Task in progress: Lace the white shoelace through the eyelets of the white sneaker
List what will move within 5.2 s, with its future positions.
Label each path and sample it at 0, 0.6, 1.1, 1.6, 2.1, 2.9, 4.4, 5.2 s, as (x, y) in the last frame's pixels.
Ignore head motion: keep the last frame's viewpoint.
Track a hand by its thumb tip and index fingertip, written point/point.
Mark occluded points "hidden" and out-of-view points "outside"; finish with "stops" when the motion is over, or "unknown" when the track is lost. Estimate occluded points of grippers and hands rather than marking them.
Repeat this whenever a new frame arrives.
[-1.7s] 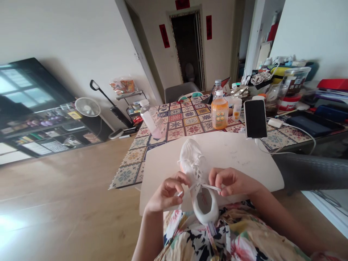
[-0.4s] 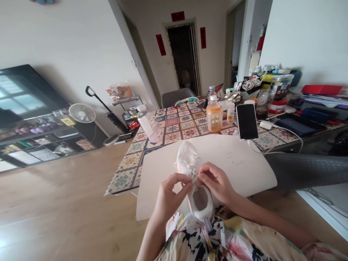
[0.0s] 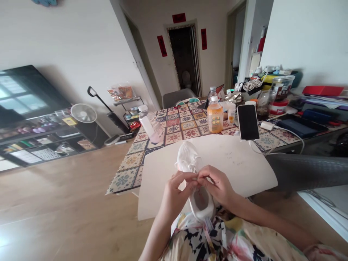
white shoelace: (197, 178) (195, 177) (195, 177) (196, 178) (193, 182) (199, 185) (196, 182) (201, 189)
left hand: (196, 180)/(198, 179) (194, 182)/(194, 183) (195, 181)/(196, 180) (198, 180)/(194, 179) (192, 171)/(187, 169) (195, 189)/(195, 185) (184, 217)/(183, 227) (209, 213)/(213, 218)
right hand: (199, 179)/(199, 183) (198, 181)/(196, 178) (199, 182)/(197, 182) (201, 186)/(195, 188) (203, 198)/(205, 205) (228, 246)/(231, 249) (231, 170)/(232, 178) (210, 196)/(213, 197)

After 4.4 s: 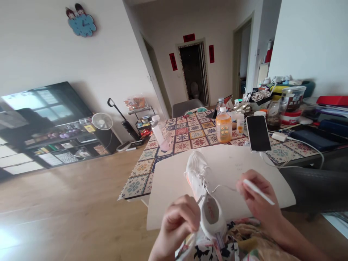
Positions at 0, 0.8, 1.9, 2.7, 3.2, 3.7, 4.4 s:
white shoelace: (207, 191) (211, 199) (206, 191) (206, 194) (206, 196) (205, 195) (205, 191)
left hand: (196, 226)/(195, 238) (221, 226)/(224, 231) (171, 174)/(167, 183) (197, 194)/(195, 206) (197, 183)/(190, 197) (197, 195)/(189, 208) (201, 193)/(193, 206)
right hand: (242, 181)/(244, 189) (221, 207)/(224, 209) (247, 166)/(247, 175) (217, 199)/(223, 202) (220, 208)/(225, 213) (212, 197)/(220, 204) (212, 197)/(217, 208)

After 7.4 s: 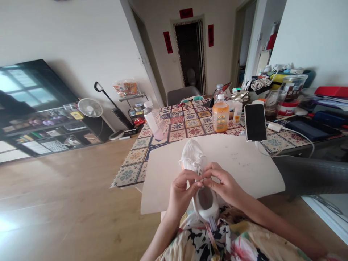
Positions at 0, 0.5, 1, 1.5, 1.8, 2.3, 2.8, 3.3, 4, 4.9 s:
white shoelace: (201, 178) (200, 176) (200, 179) (201, 181) (203, 186) (205, 186) (203, 185) (204, 184) (202, 182) (205, 197)
left hand: (202, 183)/(201, 183) (201, 180)/(198, 186) (195, 169)/(193, 178) (191, 171)/(192, 171) (203, 190)/(199, 186) (199, 189)/(197, 191) (202, 186)/(199, 190) (197, 190)/(195, 198) (128, 234)/(149, 221) (212, 208)/(205, 210)
right hand: (202, 179)/(202, 184) (203, 184)/(199, 186) (207, 197)/(212, 205) (204, 201)/(210, 196) (206, 191)/(208, 197) (210, 185)/(207, 186) (207, 183)/(204, 186) (212, 174)/(210, 179) (252, 151)/(247, 156) (215, 205)/(211, 212)

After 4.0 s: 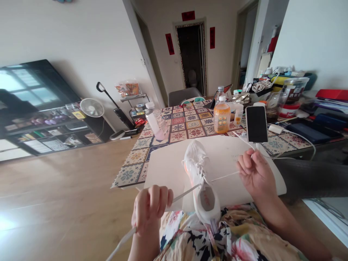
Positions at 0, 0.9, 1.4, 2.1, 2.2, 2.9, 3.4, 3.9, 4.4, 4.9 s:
white shoelace: (203, 183) (206, 198) (207, 198) (207, 196) (207, 196) (202, 181) (202, 182) (201, 182) (203, 182) (202, 177)
left hand: (129, 235)/(149, 221) (213, 209)/(206, 211) (210, 205)/(206, 212) (209, 206)/(203, 207) (209, 204)/(202, 205) (162, 168)/(157, 173) (160, 172)/(158, 176) (185, 182)/(188, 183) (193, 198)/(190, 200) (199, 186)/(199, 189)
right hand: (253, 153)/(248, 157) (216, 206)/(212, 213) (215, 203)/(207, 203) (213, 209)/(206, 207) (216, 209)/(209, 207) (264, 194)/(258, 189) (270, 212)/(269, 212) (217, 197)/(220, 199) (223, 182)/(217, 188) (209, 176)/(207, 184)

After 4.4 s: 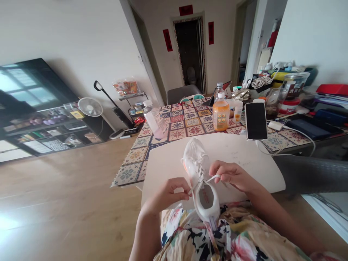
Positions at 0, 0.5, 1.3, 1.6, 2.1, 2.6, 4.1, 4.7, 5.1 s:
left hand: (192, 196)/(189, 198) (198, 184)/(198, 187) (203, 181)/(201, 183) (200, 179)/(199, 180) (202, 179)/(200, 180) (202, 180)/(200, 181) (186, 171)/(187, 179) (201, 185)/(201, 187) (203, 183)/(200, 185)
right hand: (222, 180)/(216, 186) (208, 174)/(205, 182) (205, 174)/(206, 179) (203, 181)/(199, 174) (203, 177)/(204, 185) (206, 185)/(204, 189) (201, 183)/(199, 188) (208, 184)/(203, 183) (206, 183)/(204, 185)

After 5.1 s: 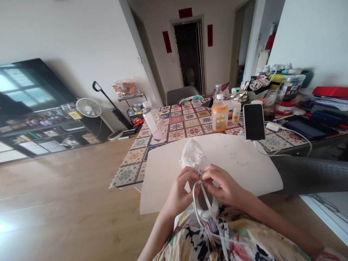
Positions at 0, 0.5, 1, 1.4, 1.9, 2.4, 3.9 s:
white shoelace: (200, 183) (201, 185) (207, 194) (207, 195) (206, 195) (204, 194) (198, 181)
left hand: (202, 184)/(199, 185) (171, 191)/(173, 199) (208, 211)/(211, 196) (212, 202)/(209, 198) (215, 206)/(213, 209) (205, 199)/(205, 203) (166, 185)/(175, 182)
right hand: (205, 184)/(203, 185) (235, 187)/(233, 195) (212, 185)/(217, 192) (207, 197)/(211, 202) (211, 194)/(216, 199) (209, 201)/(206, 201) (215, 186)/(218, 190)

